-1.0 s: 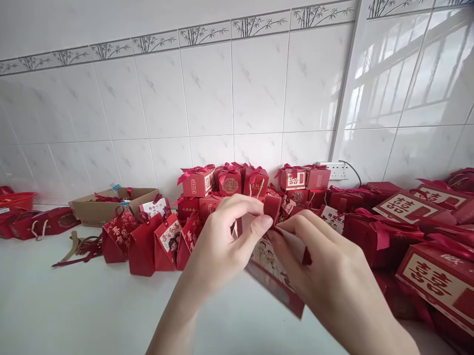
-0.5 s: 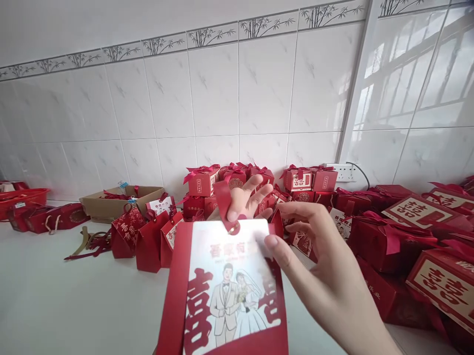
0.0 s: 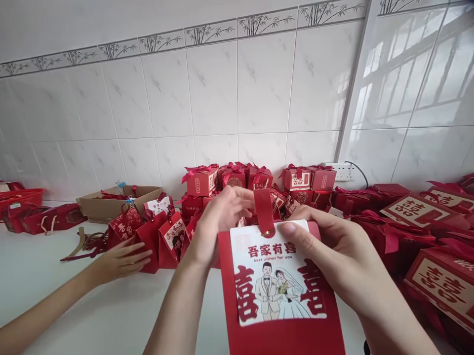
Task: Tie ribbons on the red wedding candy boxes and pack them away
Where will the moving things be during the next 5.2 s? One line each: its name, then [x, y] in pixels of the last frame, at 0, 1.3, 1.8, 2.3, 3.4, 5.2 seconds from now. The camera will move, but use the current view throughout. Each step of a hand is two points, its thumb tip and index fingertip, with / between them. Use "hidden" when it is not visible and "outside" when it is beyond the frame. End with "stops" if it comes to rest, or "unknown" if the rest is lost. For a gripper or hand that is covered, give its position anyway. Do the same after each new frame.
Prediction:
red candy box with white bride-and-groom card: [280, 291] [303, 299] [301, 253] [317, 270] [283, 253] hidden
right hand: [278, 224]/[285, 243] [298, 238]/[298, 253] [294, 232]/[308, 240] [319, 227]/[324, 247] [285, 223]/[288, 231] unknown

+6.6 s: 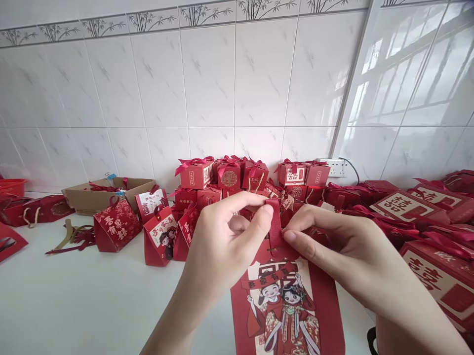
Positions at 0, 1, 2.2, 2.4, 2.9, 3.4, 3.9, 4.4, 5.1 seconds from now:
left hand: [271, 207]/[269, 215] [264, 204]/[263, 209] [273, 223]/[274, 230] [274, 224]/[277, 231] [274, 225]/[275, 230] [273, 231]/[274, 232] [273, 231]/[274, 235] [275, 232]/[272, 234] [281, 233]/[277, 234]
right hand: [285, 233]/[286, 245] [293, 230]/[285, 225] [285, 222]/[284, 234] [287, 223]/[282, 231] [288, 224]/[285, 237] [286, 224]/[283, 238] [289, 227]/[286, 237] [289, 228]/[288, 239] [291, 230]/[289, 240]

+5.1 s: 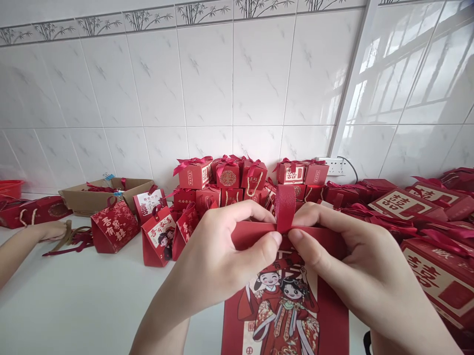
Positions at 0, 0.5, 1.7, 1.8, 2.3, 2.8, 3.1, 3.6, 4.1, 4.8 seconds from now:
left hand: [279, 233]/[275, 234] [277, 236]/[275, 240] [278, 240]/[271, 245] [280, 240]/[272, 244] [281, 239]/[273, 244] [280, 227]/[276, 241] [282, 224]/[279, 240] [285, 224]/[282, 237] [284, 221]/[282, 234] [285, 219]/[283, 232]
right hand: [289, 230]/[287, 241] [290, 231]/[287, 242] [287, 232]/[290, 243] [287, 232]/[292, 245] [290, 227]/[294, 245] [294, 225]/[296, 247] [294, 226]/[297, 247] [296, 228]/[297, 248] [299, 227]/[301, 251] [294, 225]/[297, 248]

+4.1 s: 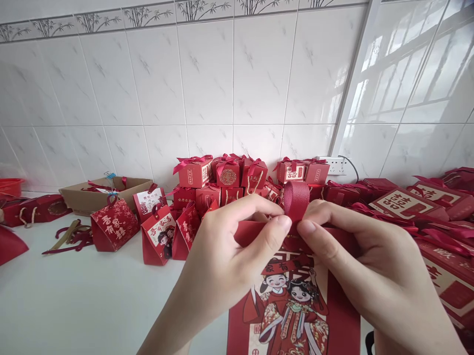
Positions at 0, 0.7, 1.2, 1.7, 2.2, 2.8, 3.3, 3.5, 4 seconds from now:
red candy box with cartoon couple in traditional dress: [295, 298] [294, 298] [294, 298] [294, 308] [312, 298] [295, 302] [301, 300] stops
left hand: [286, 219]/[284, 232] [287, 217]/[285, 231] [287, 218]/[286, 233] [284, 228]/[296, 230] [313, 272]/[293, 254] [279, 213]/[273, 226] [279, 205]/[271, 229] [278, 203]/[271, 227] [275, 203]/[272, 218]
right hand: [301, 225]/[303, 250] [296, 223]/[299, 246] [294, 227]/[300, 246] [298, 251]/[307, 286] [318, 209]/[290, 216] [291, 232]/[286, 236] [298, 230]/[292, 241] [298, 227]/[290, 239] [301, 231]/[292, 238]

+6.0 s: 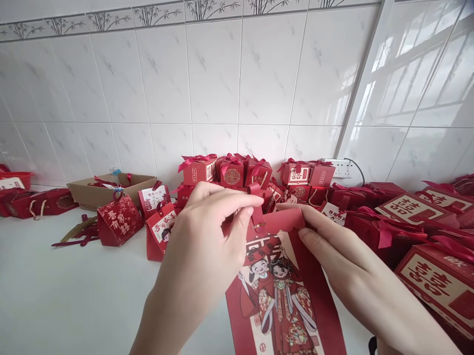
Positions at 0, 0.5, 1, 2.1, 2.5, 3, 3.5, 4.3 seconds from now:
red candy box with cartoon couple in traditional dress: [281, 288] [287, 290] [291, 290] stops
left hand: [249, 208]/[261, 203] [263, 223]/[274, 196] [261, 226]/[276, 192] [263, 224]/[278, 190] [265, 220]/[276, 187] [265, 221]/[275, 188] [267, 219]/[276, 188] [272, 211]/[276, 188]
right hand: [305, 226]/[282, 233] [316, 229]/[290, 207] [319, 236]/[297, 201] [337, 244]/[305, 205] [321, 236]/[299, 201] [322, 241]/[306, 203] [340, 245]/[308, 200] [338, 235]/[307, 205]

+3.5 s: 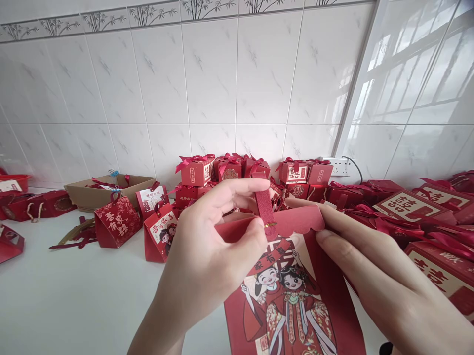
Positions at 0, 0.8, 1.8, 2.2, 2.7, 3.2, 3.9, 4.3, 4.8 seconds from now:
red candy box with cartoon couple in traditional dress: [288, 288] [287, 290] [301, 298] [303, 298] [306, 297] [304, 297] [303, 292] [309, 266] [295, 239]
left hand: [261, 219]/[270, 188] [266, 211]/[271, 188] [279, 217]/[286, 192] [277, 225]/[288, 186] [277, 232]/[294, 183] [278, 233]/[291, 180] [272, 217]/[254, 157] [265, 204]/[248, 166] [243, 182]/[241, 208]
right hand: [334, 244]/[303, 199] [333, 234]/[302, 204] [290, 227]/[298, 236] [291, 230]/[299, 238] [294, 230]/[297, 239] [295, 231]/[297, 239] [304, 221]/[301, 235] [321, 198]/[335, 167] [292, 194]/[276, 196]

